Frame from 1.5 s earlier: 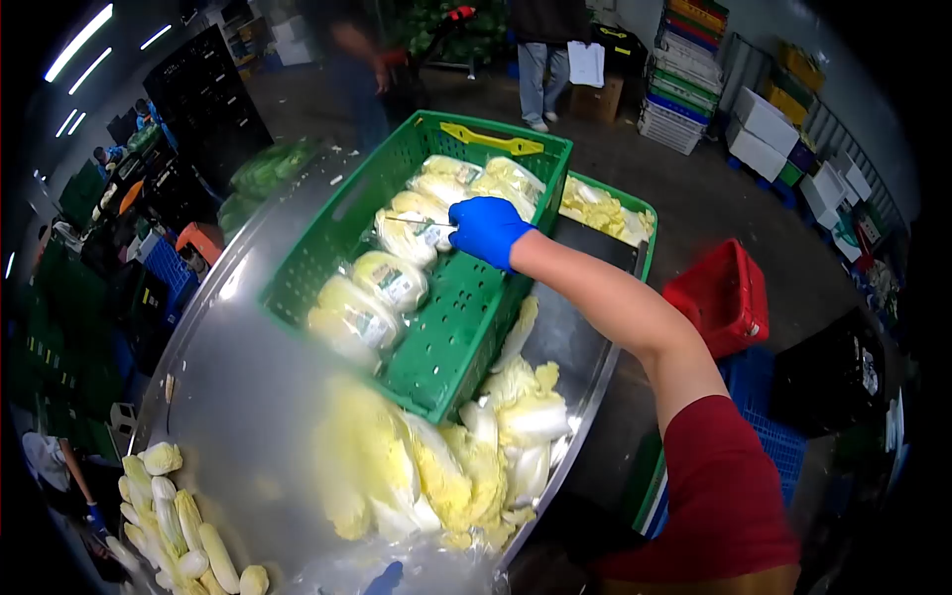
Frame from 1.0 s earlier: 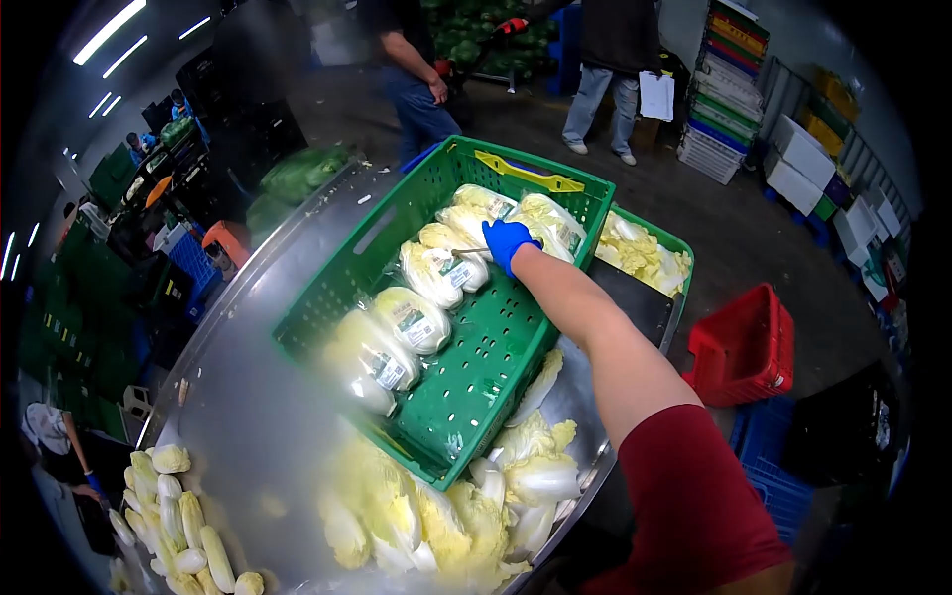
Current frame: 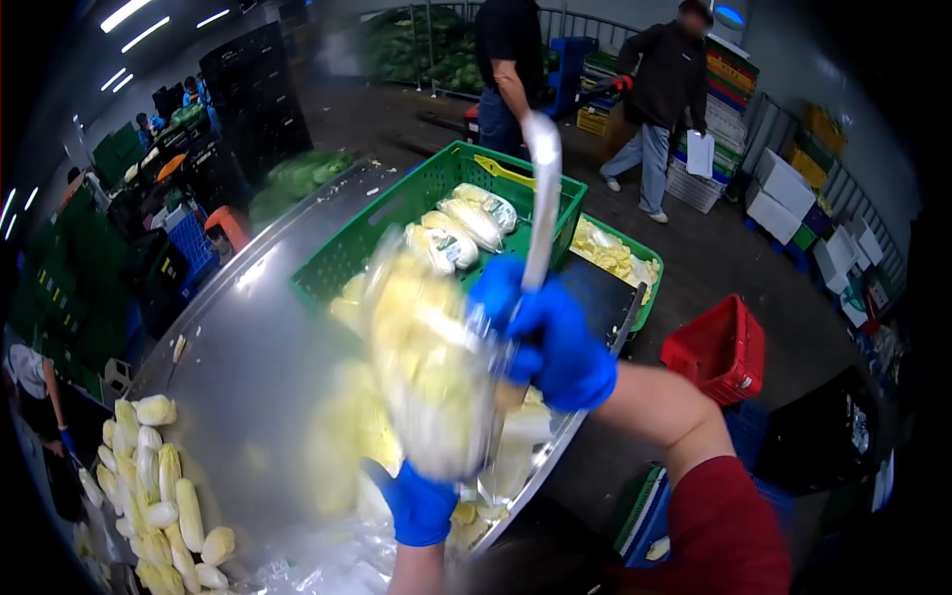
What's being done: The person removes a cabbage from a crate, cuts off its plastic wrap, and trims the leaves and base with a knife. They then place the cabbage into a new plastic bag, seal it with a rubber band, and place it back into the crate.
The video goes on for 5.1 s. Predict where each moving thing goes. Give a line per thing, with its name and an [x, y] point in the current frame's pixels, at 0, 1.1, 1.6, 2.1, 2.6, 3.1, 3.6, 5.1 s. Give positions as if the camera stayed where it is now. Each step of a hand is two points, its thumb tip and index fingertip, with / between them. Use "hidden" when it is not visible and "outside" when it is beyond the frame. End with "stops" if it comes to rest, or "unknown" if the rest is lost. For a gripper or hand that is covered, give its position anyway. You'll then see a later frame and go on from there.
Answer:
curved knife: [541, 208] [314, 536] [294, 543] [307, 570] [318, 586] [337, 554] [356, 521] [340, 552]
napa cabbage: [446, 364] [329, 565] [335, 561] [325, 556] [328, 556] [333, 556] [330, 555] [321, 568]
napa cabbage: [412, 357] [353, 590] [359, 587] [355, 584] [351, 590] [359, 584] [362, 583] outside
clear plastic wrapper with label: [431, 357] [335, 576] [340, 573] [334, 571] [331, 576] [343, 570] [346, 564] [306, 583]
left hand: [359, 463]/[414, 420] [312, 589]/[280, 574] [311, 579]/[291, 561] [306, 573]/[290, 558] [304, 572]/[287, 559] [310, 579]/[285, 568] [334, 572]/[305, 565] [368, 572]/[323, 554]
right hand: [500, 319]/[487, 309] [335, 555]/[328, 549] [314, 561]/[323, 550] [328, 574]/[324, 564] [354, 593]/[315, 577] [388, 577]/[391, 574] [369, 548]/[364, 544] [364, 579]/[353, 581]

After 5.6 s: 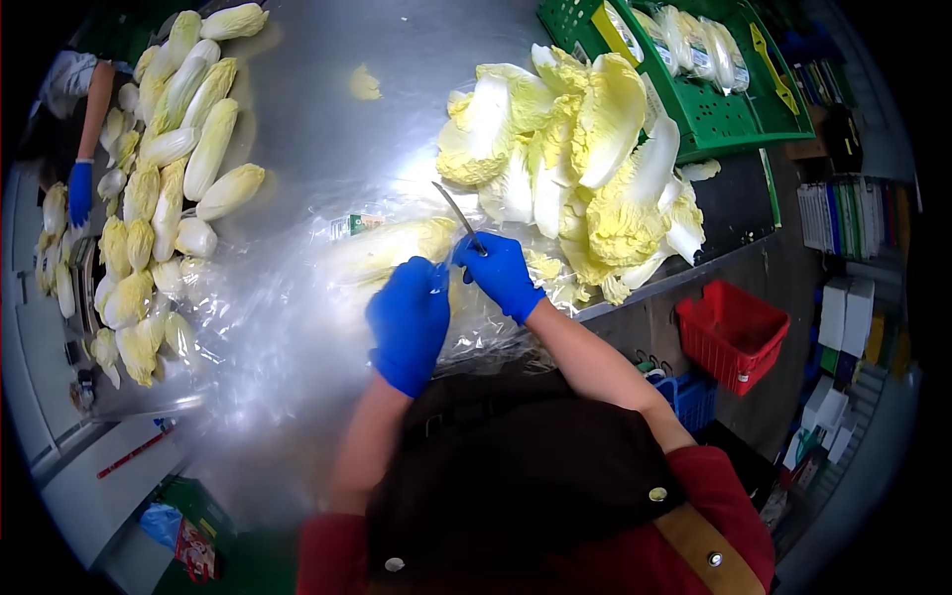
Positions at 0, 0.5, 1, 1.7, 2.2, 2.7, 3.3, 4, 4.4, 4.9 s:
curved knife: [461, 219] [476, 211] [470, 213] [407, 235] [506, 217] [624, 230] [630, 244] [605, 239] [638, 213] [628, 230]
napa cabbage: [393, 247] [393, 247] [393, 247] [381, 257] [405, 273] [532, 283] [596, 280] [568, 289] [542, 275] [517, 247]
clear plastic wrapper with label: [390, 260] [382, 266] [365, 282] [576, 231] stops
left hand: [438, 271]/[428, 279] [238, 325]/[249, 343] [186, 360]/[164, 364] [330, 276]/[316, 272] [368, 343]/[291, 310] [574, 337]/[522, 224] [618, 347]/[594, 234] [590, 353]/[563, 233] [510, 234]/[541, 181] [487, 227]/[489, 186]
right hand: [460, 252]/[455, 259] [468, 235]/[462, 253] [462, 247]/[453, 247] [418, 273]/[431, 214] [474, 277]/[467, 239] [635, 272]/[632, 252] [649, 242]/[652, 236] [638, 243]/[639, 229] [638, 258]/[620, 231] [602, 287]/[605, 221]

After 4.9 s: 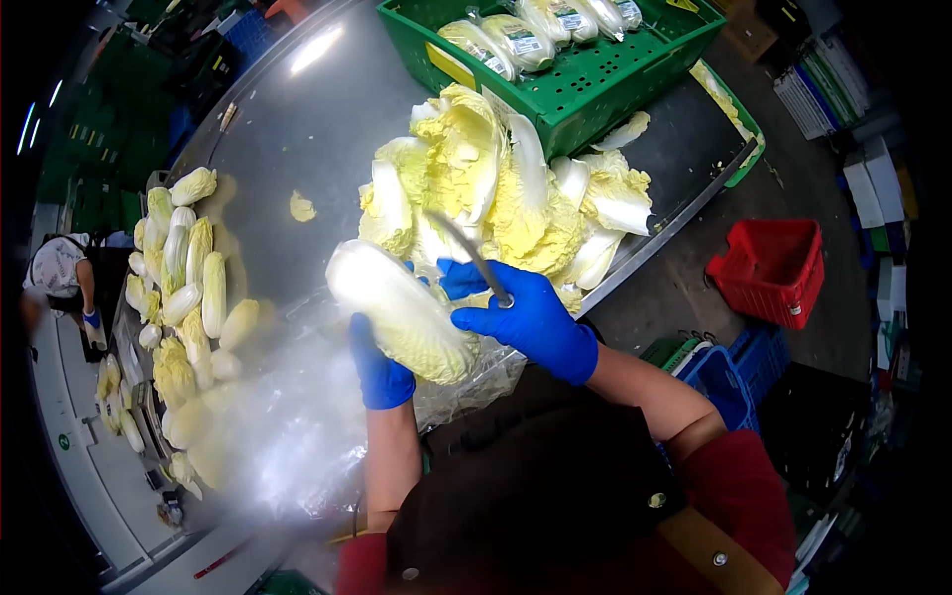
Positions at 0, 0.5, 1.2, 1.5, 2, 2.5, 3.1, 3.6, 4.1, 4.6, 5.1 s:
curved knife: [473, 257] [440, 288] [454, 178] [475, 268] [472, 251] [411, 257] [416, 269] [380, 272] [366, 269] [414, 308] [474, 355]
napa cabbage: [402, 311] [385, 308] [423, 331] [386, 301] [405, 292] [410, 289] [415, 291] [401, 295] [390, 296] [400, 311] [397, 302]
left hand: [347, 312]/[370, 269] [317, 308]/[352, 263] [359, 312]/[440, 270] [322, 303]/[357, 263] [337, 288]/[362, 257] [390, 293]/[383, 263] [426, 296]/[387, 260] [398, 284]/[364, 261] [380, 287]/[348, 267] [343, 295]/[379, 261] [339, 288]/[367, 258]
right hand: [456, 323]/[454, 259] [455, 349]/[467, 332] [443, 195]/[452, 166] [444, 297]/[441, 249] [465, 331]/[459, 326] [428, 304]/[432, 242] [440, 301]/[434, 233] [418, 282]/[402, 234] [403, 275]/[387, 241] [445, 195]/[451, 145] [454, 372]/[457, 363]

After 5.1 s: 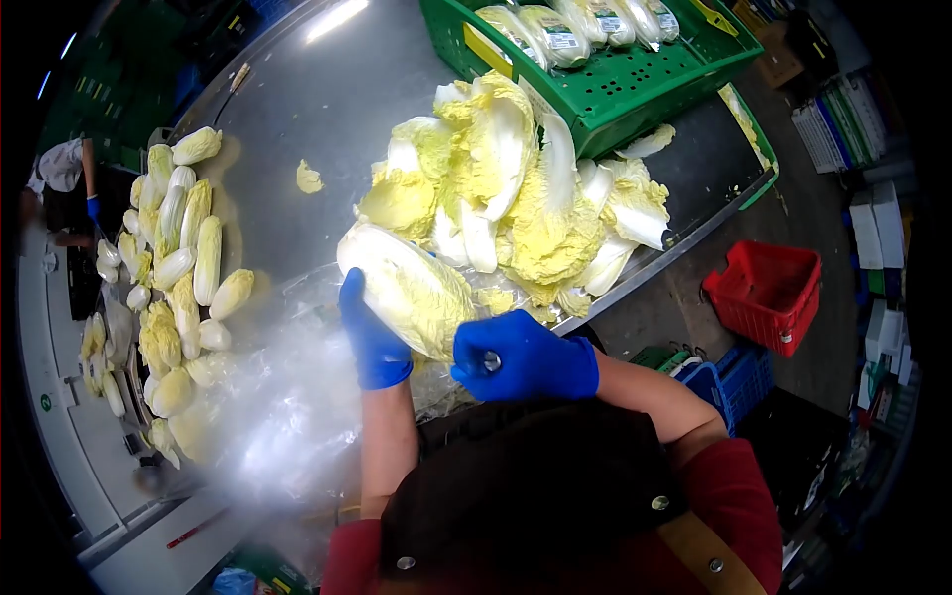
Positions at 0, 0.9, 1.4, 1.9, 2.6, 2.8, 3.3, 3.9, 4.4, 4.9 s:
curved knife: [489, 358] [504, 246] [493, 152] [471, 266] [439, 236] [432, 240] [512, 202] [464, 246] [425, 216] [441, 229]
napa cabbage: [406, 290] [427, 282] [394, 329] [418, 281] [441, 304] [440, 305] [415, 296] [430, 284] [438, 285] [426, 288]
left hand: [349, 272]/[379, 241] [357, 254]/[387, 227] [335, 281]/[408, 248] [357, 271]/[382, 241] [420, 287]/[414, 243] [414, 290]/[414, 250] [348, 267]/[398, 234] [370, 256]/[412, 238] [412, 270]/[402, 245] [378, 258]/[386, 240]
right hand: [467, 374]/[471, 365] [499, 290]/[499, 299] [483, 184]/[486, 174] [444, 302]/[450, 244] [459, 285]/[451, 234] [463, 281]/[448, 238] [489, 223]/[491, 147] [472, 306]/[467, 305] [435, 276]/[455, 235] [442, 286]/[461, 264]

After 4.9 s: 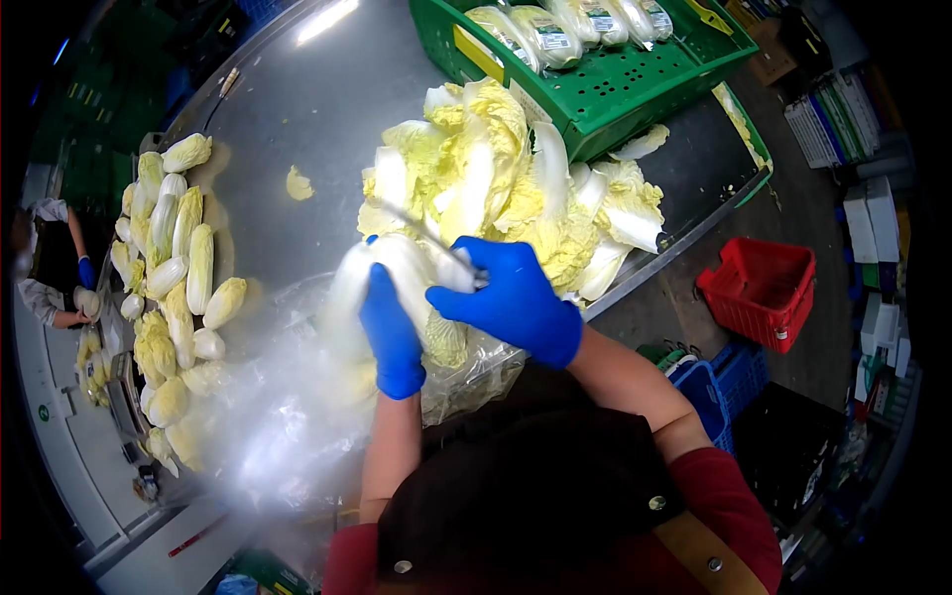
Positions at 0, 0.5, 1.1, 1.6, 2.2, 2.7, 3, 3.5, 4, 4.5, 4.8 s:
curved knife: [433, 241] [491, 213] [523, 164] [493, 203] [455, 253] [416, 303] [425, 249] [462, 143] [462, 255] [435, 246] [424, 274]
napa cabbage: [419, 297] [433, 318] [436, 322] [405, 309] [416, 301] [415, 328] [439, 340] [416, 335] [376, 313] [398, 312] [415, 301]
left hand: [370, 269]/[378, 249] [348, 279]/[416, 244] [372, 278]/[422, 251] [337, 274]/[372, 247] [345, 273]/[388, 248] [353, 269]/[427, 255] [379, 275]/[450, 271] [353, 272]/[436, 256] [358, 264]/[390, 247] [335, 267]/[392, 244] [338, 270]/[395, 236]
right hand: [435, 300]/[454, 276] [452, 235]/[472, 146] [496, 156]/[496, 142] [491, 193]/[505, 160] [441, 329]/[439, 282] [458, 313]/[453, 236] [456, 278]/[444, 216] [464, 175]/[477, 145] [445, 326]/[475, 299] [438, 294]/[441, 268] [434, 325]/[441, 281]

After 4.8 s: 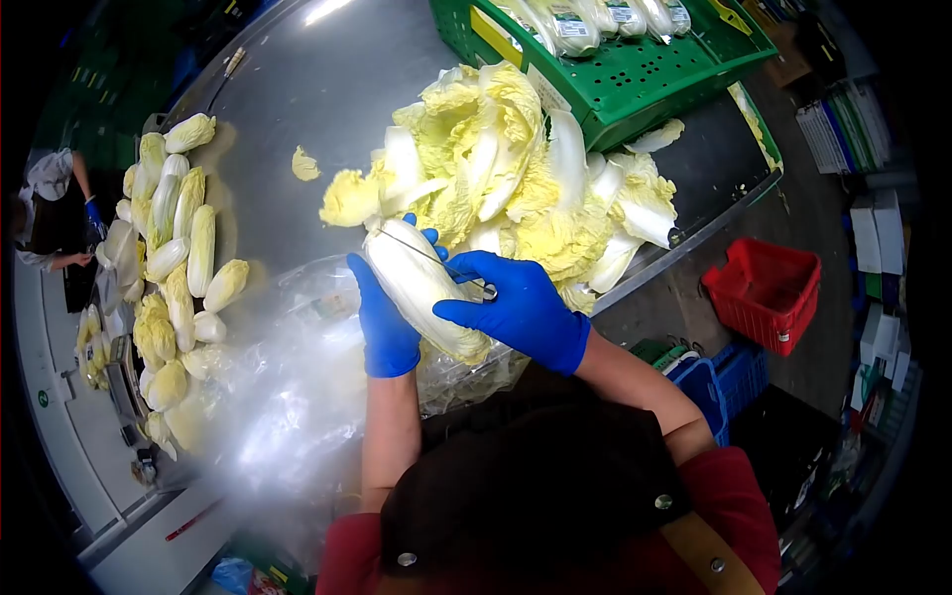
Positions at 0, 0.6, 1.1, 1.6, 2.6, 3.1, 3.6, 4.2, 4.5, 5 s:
curved knife: [436, 262] [478, 270] [430, 265] [466, 208] [496, 234] [490, 264] [439, 289] [455, 297] [479, 313] [489, 273]
napa cabbage: [424, 289] [444, 309] [447, 316] [437, 319] [429, 288] [442, 302] [442, 314] [429, 314] [413, 309] [420, 314]
left hand: [345, 255]/[405, 221] [367, 265]/[428, 233] [370, 264]/[439, 229] [404, 265]/[446, 240] [360, 255]/[415, 219] [379, 260]/[439, 233] [412, 251]/[451, 235] [391, 263]/[439, 242] [390, 259]/[441, 243] [394, 260]/[451, 251]
right hand: [445, 316]/[452, 269] [459, 273]/[463, 260] [447, 298]/[457, 277] [491, 233]/[494, 199] [478, 296]/[482, 241] [477, 270]/[474, 255] [476, 312]/[458, 269] [491, 325]/[503, 292] [513, 323]/[540, 305] [519, 297]/[544, 289]

